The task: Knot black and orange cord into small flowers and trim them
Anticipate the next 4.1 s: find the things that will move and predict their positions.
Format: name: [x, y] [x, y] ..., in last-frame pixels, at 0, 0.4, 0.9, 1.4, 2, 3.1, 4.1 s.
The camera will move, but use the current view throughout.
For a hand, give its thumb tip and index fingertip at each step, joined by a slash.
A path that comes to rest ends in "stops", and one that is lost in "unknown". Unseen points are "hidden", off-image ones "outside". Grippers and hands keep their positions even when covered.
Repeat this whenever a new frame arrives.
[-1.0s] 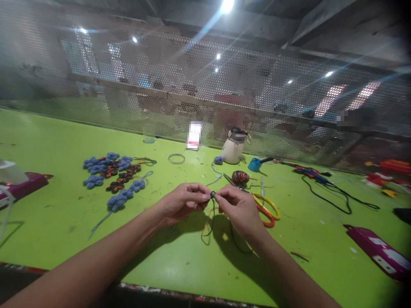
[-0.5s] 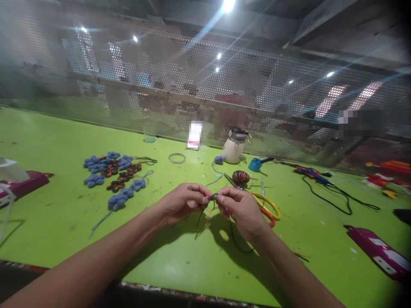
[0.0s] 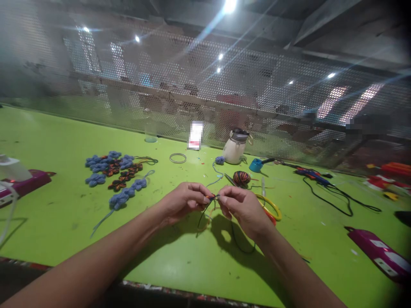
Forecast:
black and orange cord flower: [212, 198] [212, 199] [211, 199] [211, 199] [210, 197] [204, 189] [200, 189]
left hand: [209, 203]/[211, 197] [211, 203]/[212, 198] [212, 202]/[211, 197] [215, 200]/[215, 196] [218, 201]/[217, 195] [211, 194]/[210, 188] [209, 195]/[211, 190]
right hand: [219, 197]/[220, 201] [219, 196]/[219, 199] [216, 196]/[216, 201] [217, 196]/[217, 203] [220, 194]/[223, 204] [208, 201]/[212, 213] [213, 210]/[219, 222]

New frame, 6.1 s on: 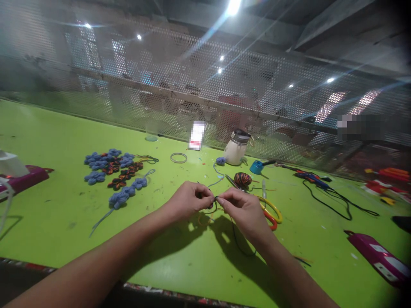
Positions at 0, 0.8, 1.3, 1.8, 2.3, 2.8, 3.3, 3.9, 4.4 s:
left hand: [216, 200]/[215, 204] [217, 197]/[216, 199] [219, 194]/[216, 198] [218, 194]/[216, 198] [217, 193]/[216, 197] [218, 193]/[218, 198] [219, 192]/[218, 197] [217, 191]/[215, 196] [220, 195]/[217, 198]
right hand: [219, 199]/[217, 203] [220, 201]/[222, 205] [216, 200]/[218, 203] [220, 200]/[223, 204] [222, 199]/[223, 205] [222, 199]/[220, 200] [222, 199]/[218, 202] [223, 194]/[217, 194] [221, 200]/[219, 204]

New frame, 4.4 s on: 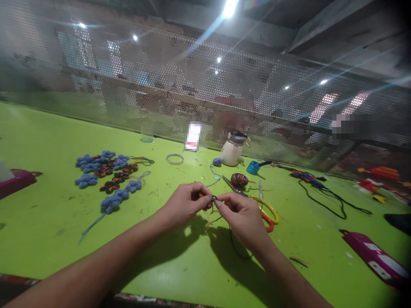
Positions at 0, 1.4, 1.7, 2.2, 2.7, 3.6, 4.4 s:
black and orange cord flower: [210, 200] [207, 200] [207, 205] [203, 207] [207, 206] stops
left hand: [216, 198]/[213, 201] [207, 205]/[207, 207] [204, 204]/[205, 205] [205, 197]/[203, 198] [208, 195]/[204, 197] [209, 195]/[209, 197] [211, 200]/[205, 201]
right hand: [217, 202]/[215, 206] [213, 206]/[210, 210] [210, 208]/[208, 214] [210, 205]/[206, 206] [213, 205]/[207, 205] [213, 204]/[204, 200] [212, 204]/[204, 201]

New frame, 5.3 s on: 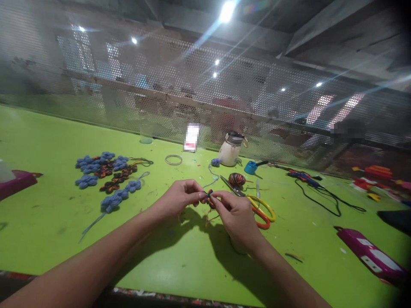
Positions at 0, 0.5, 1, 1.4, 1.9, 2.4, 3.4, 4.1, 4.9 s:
black and orange cord flower: [208, 199] [208, 200] [206, 197] [207, 199] [208, 205] [207, 210] [202, 208] [207, 206] [205, 204]
left hand: [208, 196]/[205, 198] [209, 196]/[206, 198] [207, 191]/[204, 194] [209, 195]/[205, 197] [212, 201]/[209, 203] [203, 207]/[203, 207] [200, 205]/[199, 206] [207, 205]/[210, 201] [208, 199]/[208, 197]
right hand: [214, 200]/[208, 199] [212, 199]/[208, 199] [213, 198]/[208, 195] [222, 193]/[217, 192] [212, 200]/[207, 203] [210, 204]/[206, 206] [206, 205]/[206, 209] [210, 198]/[210, 201] [205, 201]/[206, 205]

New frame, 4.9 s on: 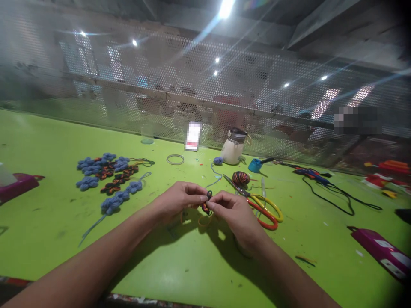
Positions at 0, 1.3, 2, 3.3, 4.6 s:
black and orange cord flower: [207, 204] [207, 212] [207, 214] [210, 213] [213, 211]
left hand: [210, 200]/[210, 198] [213, 206]/[210, 207] [212, 207]/[209, 208] [213, 209]/[211, 210] [216, 208]/[212, 207]
right hand: [207, 202]/[208, 206] [215, 194]/[220, 202] [216, 198]/[219, 204] [217, 202]/[217, 208] [220, 201]/[222, 206]

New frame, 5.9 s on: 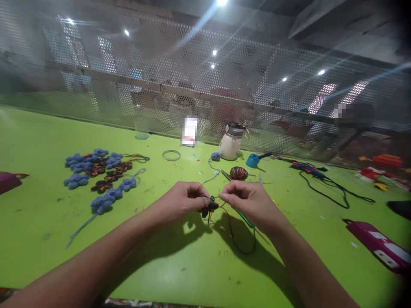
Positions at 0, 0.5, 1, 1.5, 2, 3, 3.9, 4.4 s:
black and orange cord flower: [209, 207] [202, 202] [202, 200] [201, 202] [186, 169] [193, 190] [191, 177] [193, 177]
orange and yellow handled scissors: [259, 197] [259, 197] [259, 197] [259, 197] [251, 196] [249, 197] [306, 221] hidden
left hand: [214, 200]/[210, 203] [210, 195]/[203, 202] [208, 193]/[204, 199] [208, 192]/[203, 198] [187, 164]/[183, 163] [196, 180]/[194, 182] [193, 170]/[189, 171] [196, 170]/[192, 173]
right hand: [221, 195]/[223, 201] [218, 195]/[220, 199] [227, 188]/[227, 191] [273, 184]/[273, 181] [258, 198]/[259, 197] [259, 208]/[248, 192] [295, 223]/[278, 209] unknown

